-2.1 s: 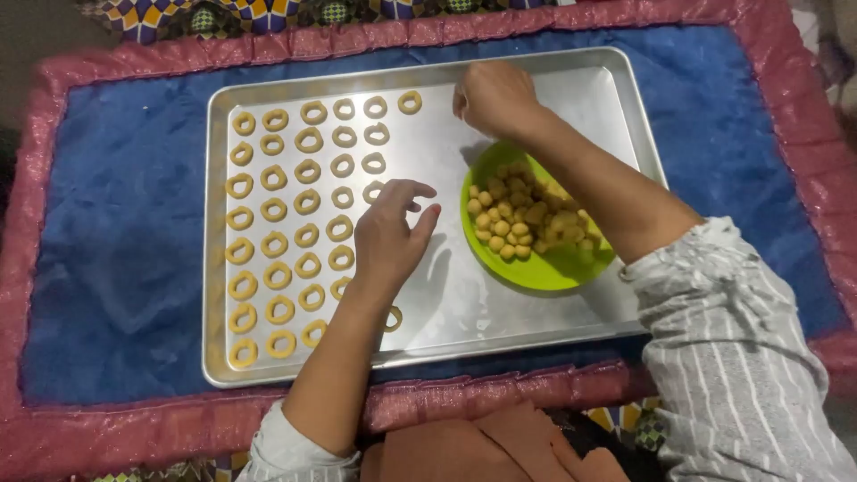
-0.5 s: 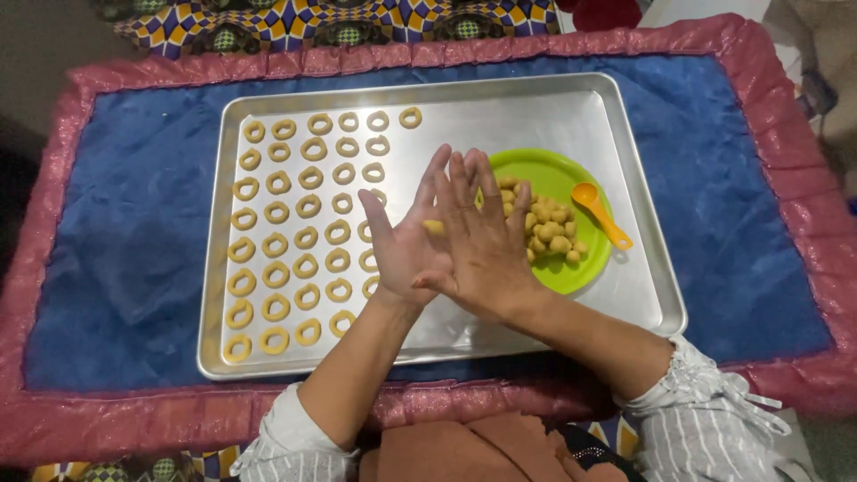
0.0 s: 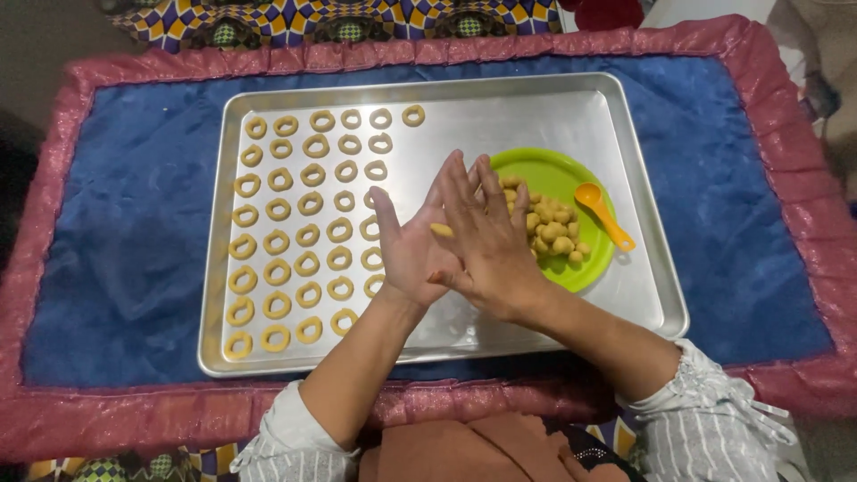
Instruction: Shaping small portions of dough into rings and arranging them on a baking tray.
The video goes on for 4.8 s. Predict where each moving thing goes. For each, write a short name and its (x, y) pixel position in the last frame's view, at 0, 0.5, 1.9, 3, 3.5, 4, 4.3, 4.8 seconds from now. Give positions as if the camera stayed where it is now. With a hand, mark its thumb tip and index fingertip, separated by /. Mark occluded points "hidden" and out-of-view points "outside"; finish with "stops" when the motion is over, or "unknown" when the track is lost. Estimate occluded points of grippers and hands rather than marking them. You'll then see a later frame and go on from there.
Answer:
small yellow dough piece: (443, 230) hidden hidden (433, 240) (430, 241) (428, 241) (427, 241) (431, 247)
left hand: (365, 195)/(453, 155) (347, 190)/(442, 150) (351, 188)/(445, 152) (353, 189)/(454, 151) stops
right hand: (423, 275)/(442, 178) (426, 326)/(417, 219) (412, 314)/(409, 221) (419, 303)/(428, 199) (409, 320)/(409, 220) (414, 335)/(403, 236) (415, 319)/(417, 214) (414, 304)/(420, 205)

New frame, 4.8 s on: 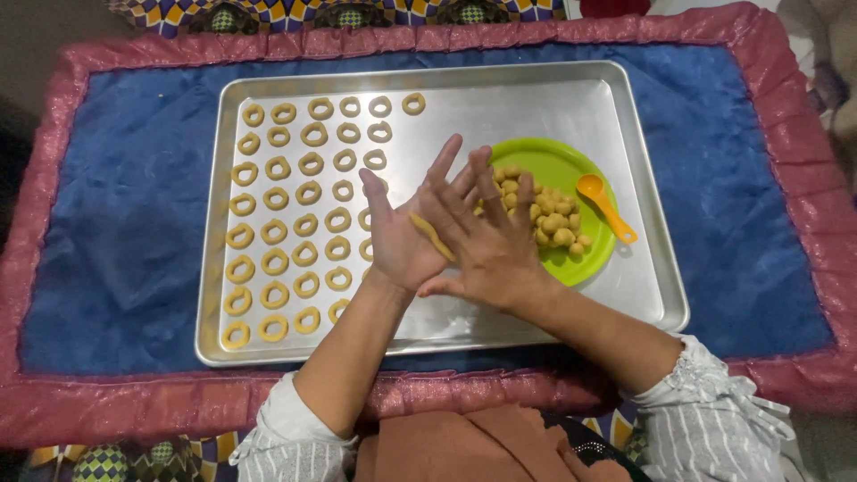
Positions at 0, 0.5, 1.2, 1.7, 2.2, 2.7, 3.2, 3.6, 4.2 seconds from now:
small yellow dough piece: (431, 236) (447, 219) (473, 190) (452, 181) (458, 188) (458, 189) (448, 188) (426, 131) (408, 130)
left hand: (357, 174)/(453, 139) (361, 171)/(452, 139) (473, 203)/(476, 200) (435, 170)/(428, 150) (436, 174)/(430, 162) (453, 190)/(445, 173) (445, 185)/(444, 169) (375, 146)/(346, 115) (371, 153)/(347, 128)
right hand: (414, 293)/(421, 193) (408, 338)/(391, 241) (475, 188)/(460, 179) (470, 198)/(471, 174) (483, 182)/(477, 172) (469, 173)/(473, 164) (442, 177)/(447, 169) (428, 126)/(428, 120) (414, 125)/(415, 121)

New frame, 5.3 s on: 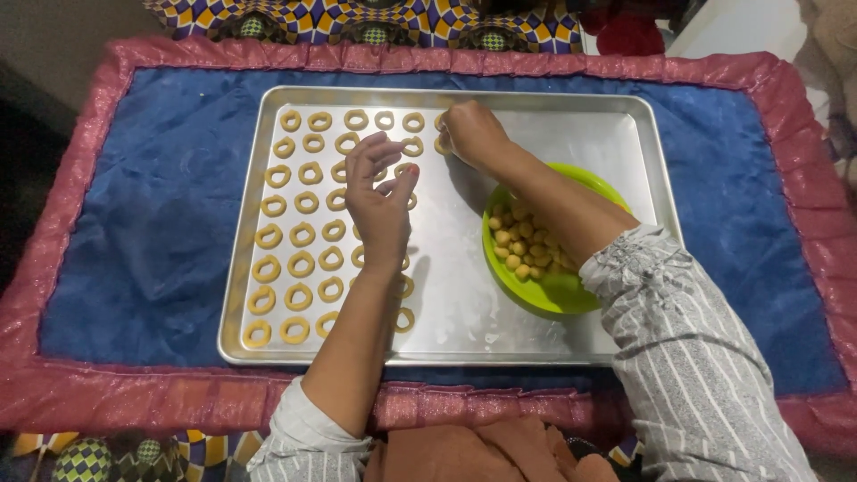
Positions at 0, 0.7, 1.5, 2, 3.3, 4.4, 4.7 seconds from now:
left hand: (411, 169)/(401, 150) (412, 171)/(402, 149) (416, 169)/(407, 149) (427, 176)/(419, 157) (422, 188)/(501, 173) (392, 197)/(480, 157) (396, 195)/(481, 157)
right hand: (445, 141)/(449, 135) (414, 135)/(419, 133) (508, 218)/(515, 209) (530, 224)/(531, 214) (500, 261)/(499, 204) (436, 350)/(450, 247) (427, 364)/(442, 256)

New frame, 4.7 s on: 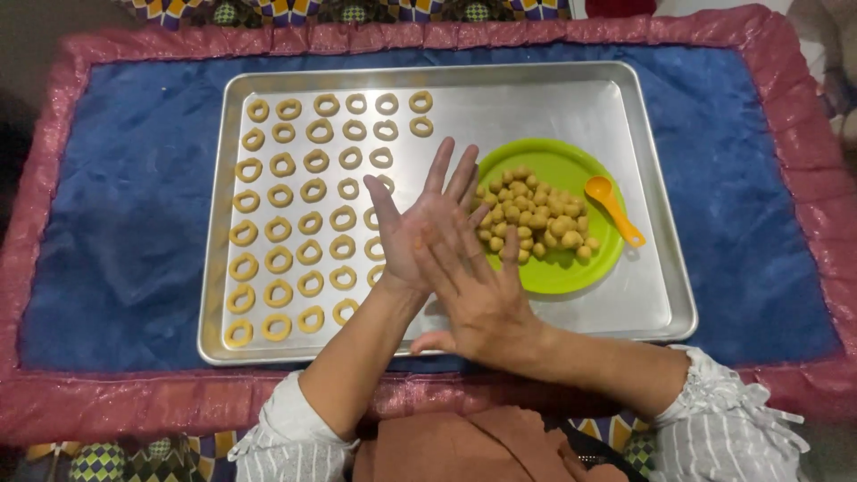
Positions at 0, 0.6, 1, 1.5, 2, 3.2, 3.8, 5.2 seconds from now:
left hand: (361, 183)/(449, 136) (362, 183)/(458, 144) (364, 185)/(460, 147) (367, 177)/(464, 141) (368, 178)/(468, 144) (371, 175)/(475, 144) (369, 173)/(468, 141) (374, 169)/(467, 142)
right hand: (407, 355)/(414, 244) (421, 313)/(425, 213) (416, 349)/(406, 250) (416, 316)/(417, 223) (422, 320)/(424, 218) (430, 287)/(450, 185) (426, 287)/(435, 190) (420, 310)/(424, 216)

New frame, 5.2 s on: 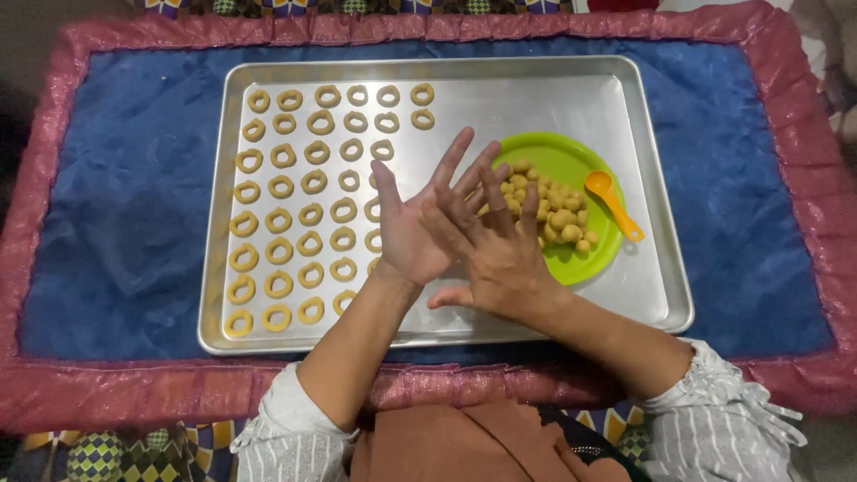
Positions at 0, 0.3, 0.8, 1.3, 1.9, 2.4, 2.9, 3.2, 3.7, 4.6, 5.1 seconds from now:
small yellow dough piece: hidden (447, 229) (491, 196) (459, 190) (466, 187) (447, 179) (411, 156) (415, 151) stops
left hand: (374, 159)/(468, 132) (378, 159)/(481, 134) (482, 192)/(487, 190) (439, 160)/(438, 152) (456, 178)/(450, 165) (438, 172)/(439, 156) (363, 150)/(333, 123) (373, 147)/(344, 121) (381, 151)/(354, 124) (345, 157)/(414, 117) (353, 173)/(433, 125)
right hand: (420, 300)/(424, 206) (447, 257)/(457, 170) (482, 194)/(482, 179) (475, 211)/(477, 184) (468, 171)/(472, 153) (445, 165)/(446, 157) (410, 146)/(412, 144) (416, 144)/(419, 137) (462, 168)/(464, 162) (406, 301)/(410, 224) (407, 315)/(424, 211)

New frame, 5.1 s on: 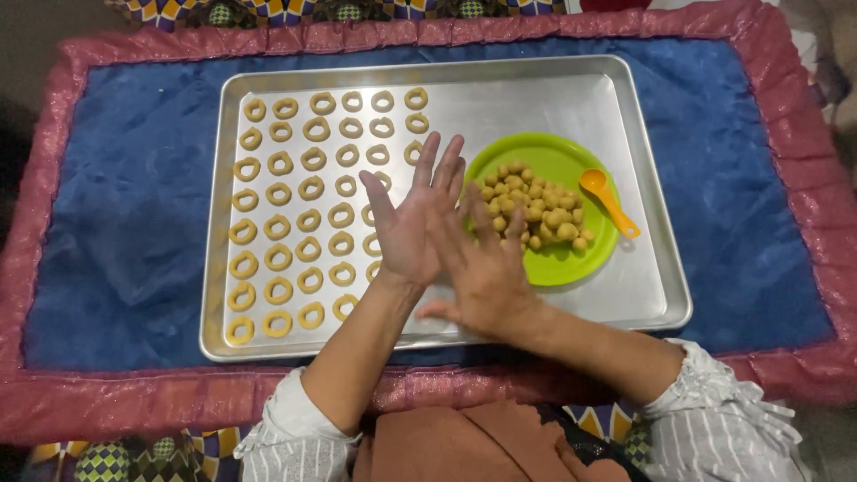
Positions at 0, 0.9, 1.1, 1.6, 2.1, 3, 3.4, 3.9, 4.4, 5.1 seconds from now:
small yellow dough piece: (435, 218) (450, 209) (447, 214) (438, 226) (424, 222) (434, 225) (438, 226) (429, 226) hidden hidden
left hand: (355, 180)/(433, 130) (358, 178)/(458, 135) (358, 176)/(452, 135) (366, 172)/(462, 138) (364, 169)/(456, 136) (370, 165)/(461, 138) (365, 166)/(462, 136) (369, 167)/(465, 139) (375, 163)/(467, 141) (370, 159)/(463, 134)
right hand: (412, 320)/(426, 216) (427, 277)/(454, 171) (414, 328)/(413, 225) (417, 288)/(431, 198) (412, 300)/(420, 204) (406, 330)/(403, 236) (418, 284)/(427, 191) (417, 300)/(426, 206) (407, 345)/(400, 247) (409, 343)/(398, 248)

